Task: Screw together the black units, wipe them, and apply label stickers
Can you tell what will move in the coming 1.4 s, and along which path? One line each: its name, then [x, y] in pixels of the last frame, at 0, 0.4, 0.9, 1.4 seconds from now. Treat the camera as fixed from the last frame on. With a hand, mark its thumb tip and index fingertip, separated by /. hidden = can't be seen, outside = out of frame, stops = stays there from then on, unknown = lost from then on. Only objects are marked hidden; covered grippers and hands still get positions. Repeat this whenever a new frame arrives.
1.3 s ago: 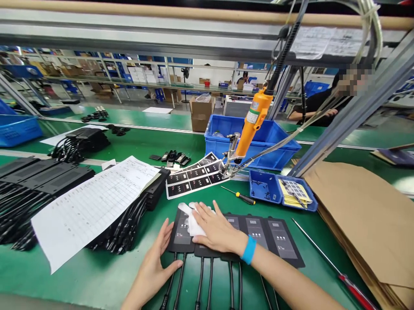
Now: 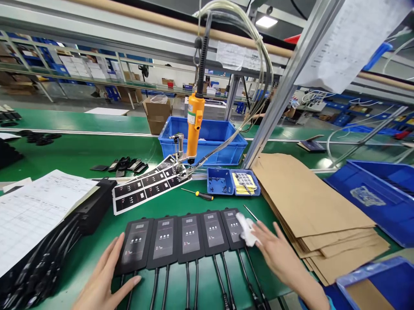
white wiping cloth: [246, 229] [234, 211] [270, 202] [265, 209]
labelled black unit with cables: [214, 231] [214, 231] [214, 231] [223, 233]
left hand: [135, 267]/[123, 235] [176, 261]/[181, 226] [207, 248]/[206, 215] [235, 261]/[228, 200]
right hand: [258, 240]/[248, 230] [244, 221]/[235, 210] [273, 214]/[272, 202] [246, 249]/[245, 225]

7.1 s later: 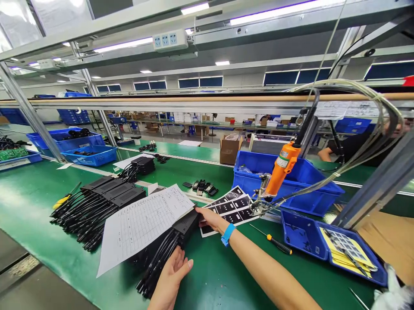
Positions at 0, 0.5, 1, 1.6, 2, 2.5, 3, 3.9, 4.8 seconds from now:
orange electric screwdriver: [282, 168] [282, 168] [282, 168] [282, 168] [282, 168] [286, 168] [317, 166] [350, 171] [388, 185]
sheets of black label stickers: [229, 211] [229, 211] [229, 211] [229, 211] [228, 215] [224, 216] [225, 200] stops
plain black unit with cables: [186, 223] [236, 278] [290, 264] [284, 259] stops
plain black unit with cables: hidden [241, 301] [291, 280] [288, 277] stops
plain black unit with cables: hidden outside [288, 286] [284, 284] [284, 284] [284, 284] [284, 284] hidden hidden
right hand: [195, 208]/[192, 216] [264, 291]/[250, 277] unknown

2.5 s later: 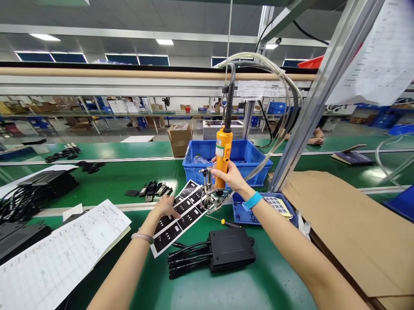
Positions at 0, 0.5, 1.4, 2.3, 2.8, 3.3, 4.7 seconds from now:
orange electric screwdriver: [223, 157] [245, 150] [265, 152] [289, 162] [295, 155] [287, 167] [223, 153]
sheets of black label stickers: [178, 219] [176, 202] [170, 202] stops
left hand: [178, 207]/[175, 201] [178, 192]/[176, 188] [221, 266]/[229, 240] [224, 262]/[229, 240] [226, 263]/[229, 240] [226, 262]/[229, 241] [221, 266]/[229, 240]
right hand: [211, 170]/[213, 161] [236, 155]/[229, 154] [272, 154]/[246, 155] [300, 169]/[264, 168] [311, 165]/[267, 164] [295, 182]/[262, 181] [216, 165]/[206, 171]

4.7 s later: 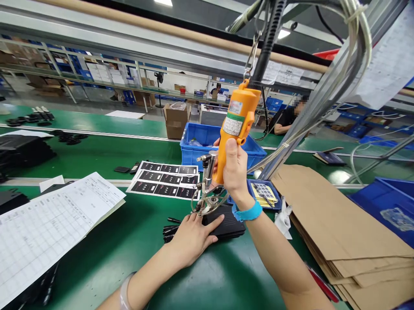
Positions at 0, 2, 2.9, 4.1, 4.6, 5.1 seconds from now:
orange electric screwdriver: [234, 131] [300, 147] [314, 137] [293, 157] [300, 168] [305, 125]
plain black unit with cables: [223, 220] [221, 222] [187, 203] stops
left hand: [216, 237]/[223, 216] [211, 230]/[213, 212] [177, 212]/[180, 196] [212, 238]/[220, 219] stops
right hand: [232, 137]/[216, 146] [304, 158]/[261, 153] [323, 147]/[283, 146] [294, 168]/[266, 164] [297, 181]/[270, 174] [313, 135]/[272, 133]

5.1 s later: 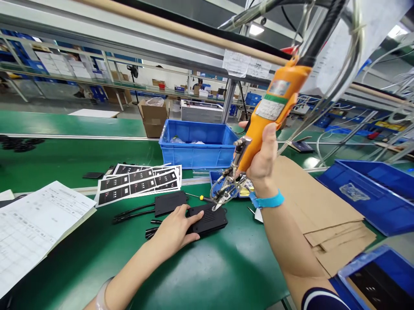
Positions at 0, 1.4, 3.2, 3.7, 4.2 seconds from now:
orange electric screwdriver: [268, 115] [259, 139] [256, 103] [222, 145] [231, 157]
right hand: [275, 123]/[242, 125] [260, 145]/[236, 145] [259, 119]/[222, 121] [216, 160]/[202, 160] [230, 169]/[208, 167]

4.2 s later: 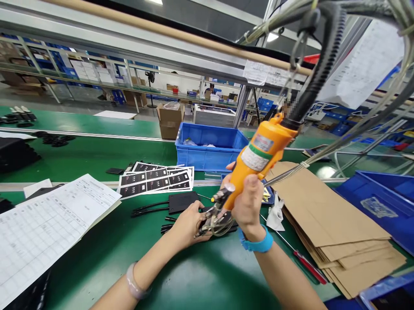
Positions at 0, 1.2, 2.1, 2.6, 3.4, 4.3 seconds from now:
orange electric screwdriver: [256, 161] [275, 154] [280, 166] [291, 126] [262, 150] [229, 142]
right hand: [255, 172]/[231, 169] [279, 162]/[254, 160] [277, 180]/[254, 175] [294, 136]/[263, 134] [262, 159]/[244, 159] [225, 151]/[213, 152]

